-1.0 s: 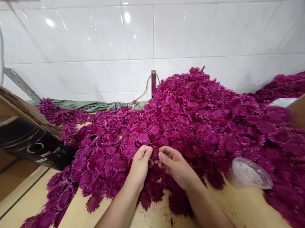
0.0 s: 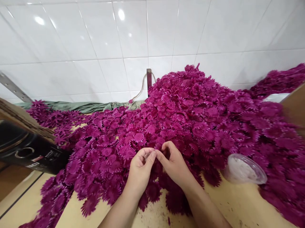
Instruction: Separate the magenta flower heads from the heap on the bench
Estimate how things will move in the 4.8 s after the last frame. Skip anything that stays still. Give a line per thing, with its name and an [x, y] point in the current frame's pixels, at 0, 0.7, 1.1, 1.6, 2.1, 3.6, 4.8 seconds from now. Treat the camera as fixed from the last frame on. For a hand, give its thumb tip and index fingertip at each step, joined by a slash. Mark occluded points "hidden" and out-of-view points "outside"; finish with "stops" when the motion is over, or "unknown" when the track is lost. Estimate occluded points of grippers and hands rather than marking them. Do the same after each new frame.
magenta fabric flower head: [158, 151] [157, 152] [152, 152] [155, 157] [155, 155] hidden hidden
left hand: [158, 152]/[156, 153] [159, 156]/[155, 154] [152, 148]/[148, 154] [155, 149]/[152, 155] [152, 151]/[150, 157] [163, 155]/[166, 148] [163, 138]/[166, 134]
right hand: [156, 151]/[163, 153] [157, 153]/[163, 157] [154, 155]/[159, 158] [156, 153]/[160, 163] [151, 162]/[152, 155] [165, 145]/[163, 155] [168, 146]/[166, 144]

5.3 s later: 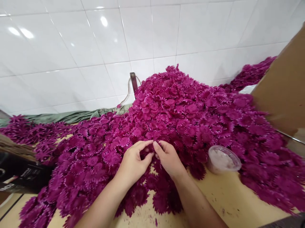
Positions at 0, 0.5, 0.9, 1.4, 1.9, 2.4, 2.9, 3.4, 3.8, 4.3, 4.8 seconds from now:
magenta fabric flower head: [150, 148] [146, 150] [145, 154] [148, 152] [141, 154] [141, 151] [141, 153] [135, 141] hidden hidden hidden
magenta fabric flower head: hidden hidden hidden hidden hidden hidden hidden hidden [143, 153] [138, 157] [143, 152]
left hand: [150, 152]/[156, 142] [145, 153]/[147, 144] [144, 153]/[146, 153] [151, 157]/[151, 150] [143, 151]/[140, 153] [141, 144]/[136, 148] [142, 154]/[142, 159] [132, 139]/[130, 143] [144, 152]/[142, 159] [132, 149]/[131, 159] [142, 146]/[137, 158]
right hand: [153, 143]/[154, 151] [149, 146]/[154, 159] [145, 151]/[154, 159] [149, 146]/[156, 156] [144, 152]/[148, 160] [146, 153]/[150, 162] [141, 155]/[148, 163] [145, 168]/[155, 177] [140, 161]/[150, 164] [143, 165]/[152, 177] [154, 160]/[159, 172]

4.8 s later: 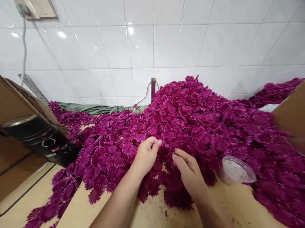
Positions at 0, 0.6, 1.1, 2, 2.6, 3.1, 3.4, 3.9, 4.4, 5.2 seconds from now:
magenta fabric flower head: [163, 147] [136, 131] hidden hidden hidden hidden hidden hidden hidden hidden
magenta fabric flower head: hidden hidden hidden [165, 151] [163, 147] [169, 147] [155, 129] hidden hidden hidden
left hand: [161, 142]/[157, 151] [138, 129]/[140, 136] [159, 168]/[162, 173] [161, 151]/[164, 151] [163, 150]/[167, 147] [169, 148]/[172, 146] [152, 126]/[152, 131] [155, 126]/[154, 125] [173, 146]/[177, 145] [158, 125]/[162, 119]
right hand: [172, 156]/[176, 166] [163, 180]/[167, 196] [175, 156]/[177, 163] [169, 151]/[167, 150] [165, 142]/[163, 153] [163, 150]/[167, 159] [163, 157]/[165, 164] [178, 141]/[180, 153] [174, 146]/[174, 151] [177, 146]/[174, 146]

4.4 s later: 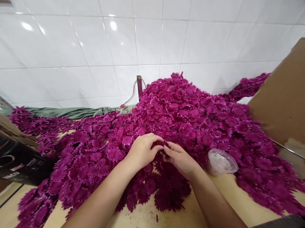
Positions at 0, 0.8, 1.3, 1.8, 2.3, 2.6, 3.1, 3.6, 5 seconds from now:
magenta fabric flower head: hidden hidden hidden hidden [165, 146] [140, 122] hidden hidden hidden
magenta fabric flower head: hidden hidden hidden hidden hidden hidden hidden [166, 146] [156, 146]
left hand: [161, 147]/[165, 144] [144, 126]/[148, 118] [168, 144]/[169, 146] [141, 126]/[139, 115] [166, 146]/[170, 148] [142, 120]/[141, 123] [149, 135]/[153, 131] [172, 149]/[172, 151] [160, 144]/[152, 154]
right hand: [161, 147]/[162, 151] [164, 146]/[162, 146] [169, 138]/[170, 148] [167, 148]/[168, 153] [167, 143]/[168, 151] [163, 154]/[163, 157] [167, 149]/[166, 146] [168, 148]/[166, 152] [158, 147]/[156, 145]

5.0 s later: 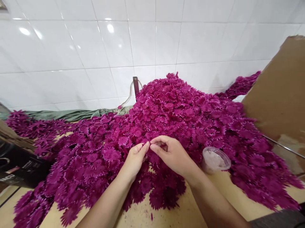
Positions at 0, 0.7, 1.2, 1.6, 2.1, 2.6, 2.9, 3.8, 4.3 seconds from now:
magenta fabric flower head: hidden hidden hidden hidden [159, 142] [154, 142] [153, 140] [148, 145] [141, 146]
left hand: [152, 143]/[146, 154] [152, 150]/[150, 154] [148, 142]/[145, 159] [147, 142]/[146, 136] [158, 143]/[158, 147] [153, 135]/[147, 147] [155, 144]/[148, 151] [149, 138]/[143, 152] [151, 143]/[145, 149]
right hand: [152, 146]/[149, 144] [171, 123]/[176, 113] [149, 149]/[148, 150] [168, 128]/[171, 129] [157, 150]/[159, 139] [149, 145]/[148, 144] [155, 136]/[157, 142] [150, 145]/[150, 145] [169, 123]/[169, 117]

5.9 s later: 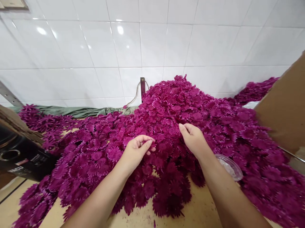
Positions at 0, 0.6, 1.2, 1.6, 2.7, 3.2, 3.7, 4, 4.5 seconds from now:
magenta fabric flower head: hidden hidden hidden hidden hidden [155, 158] [157, 148] [155, 150] [151, 153]
left hand: [156, 142]/[154, 142] [148, 144]/[151, 147] [146, 154]/[150, 155] [143, 140]/[143, 139] [151, 150]/[152, 152] [150, 153]/[154, 150] [152, 155]/[151, 144] [150, 156]/[157, 154] [149, 155]/[152, 150]
right hand: [178, 126]/[182, 135] [176, 132]/[177, 130] [179, 133]/[174, 127] [150, 166]/[149, 169] [165, 156]/[163, 142] [162, 163]/[155, 158] [160, 155]/[163, 144] [156, 154]/[154, 145] [158, 148]/[166, 129]

